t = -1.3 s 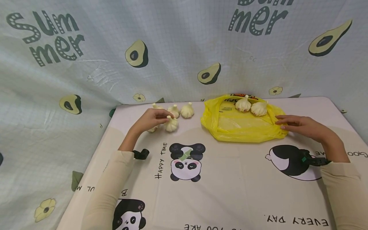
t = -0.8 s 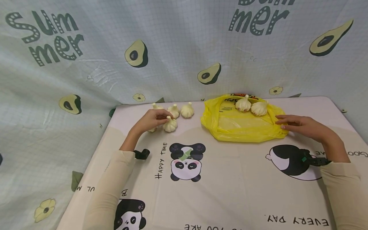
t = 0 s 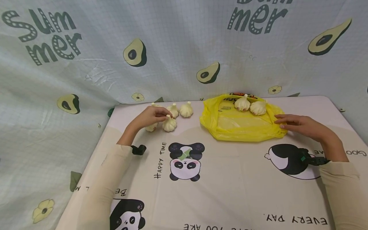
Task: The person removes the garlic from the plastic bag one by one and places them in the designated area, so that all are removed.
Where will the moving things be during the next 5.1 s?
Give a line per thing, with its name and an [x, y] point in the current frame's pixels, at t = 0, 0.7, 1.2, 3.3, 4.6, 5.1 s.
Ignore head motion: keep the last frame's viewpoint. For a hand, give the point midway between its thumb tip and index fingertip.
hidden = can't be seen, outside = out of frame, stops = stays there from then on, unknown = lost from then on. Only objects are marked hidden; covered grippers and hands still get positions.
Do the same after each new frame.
white garlic bulb with purple marks: [242, 103] [242, 103] [242, 103] [242, 103] [241, 108] [243, 118]
left hand: [167, 118] [166, 117] [167, 115] [239, 97] [242, 103] [248, 111]

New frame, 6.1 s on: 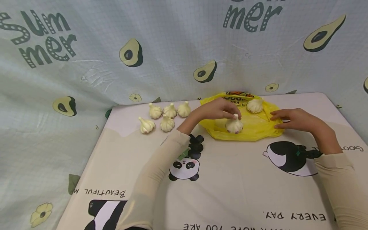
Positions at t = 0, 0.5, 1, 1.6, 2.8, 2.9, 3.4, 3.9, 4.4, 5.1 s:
white garlic bulb with purple marks: [234, 125] [232, 123] [226, 124] [220, 128] [204, 126] [203, 125] [198, 122] [194, 122] [189, 124] [185, 124]
left hand: [236, 118] [231, 116] [226, 116] [218, 119] [203, 117] [201, 116] [198, 114] [193, 115] [187, 118] [183, 118]

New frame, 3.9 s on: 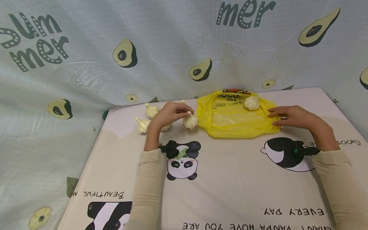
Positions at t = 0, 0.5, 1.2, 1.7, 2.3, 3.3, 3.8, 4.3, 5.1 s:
white garlic bulb with purple marks: [190, 121] [185, 123] [181, 124] [179, 123] stops
left hand: [190, 114] [183, 117] [179, 117] [178, 117] [179, 115] [205, 113] [227, 116] [236, 108] [252, 100]

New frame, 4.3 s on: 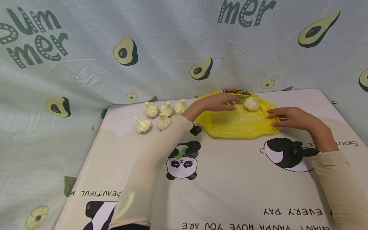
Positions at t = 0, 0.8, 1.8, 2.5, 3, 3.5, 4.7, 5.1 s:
white garlic bulb: [252, 103] [252, 103] [251, 105] [251, 111] [244, 123] [239, 127] [224, 136] [210, 136]
left hand: [237, 107] [252, 98] [253, 99] [251, 105] [249, 114] [244, 118] [226, 126] [211, 127]

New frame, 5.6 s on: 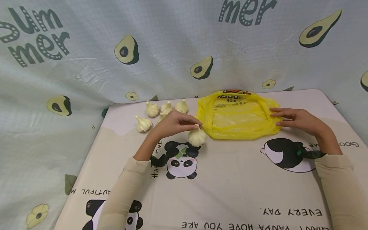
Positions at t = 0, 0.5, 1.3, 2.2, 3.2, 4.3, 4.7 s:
white garlic bulb: [197, 137] [187, 135] [177, 134] [173, 133] [162, 135] [148, 135] [141, 135]
left hand: [197, 127] [186, 127] [175, 127] [171, 127] [159, 128] [145, 128] [137, 126]

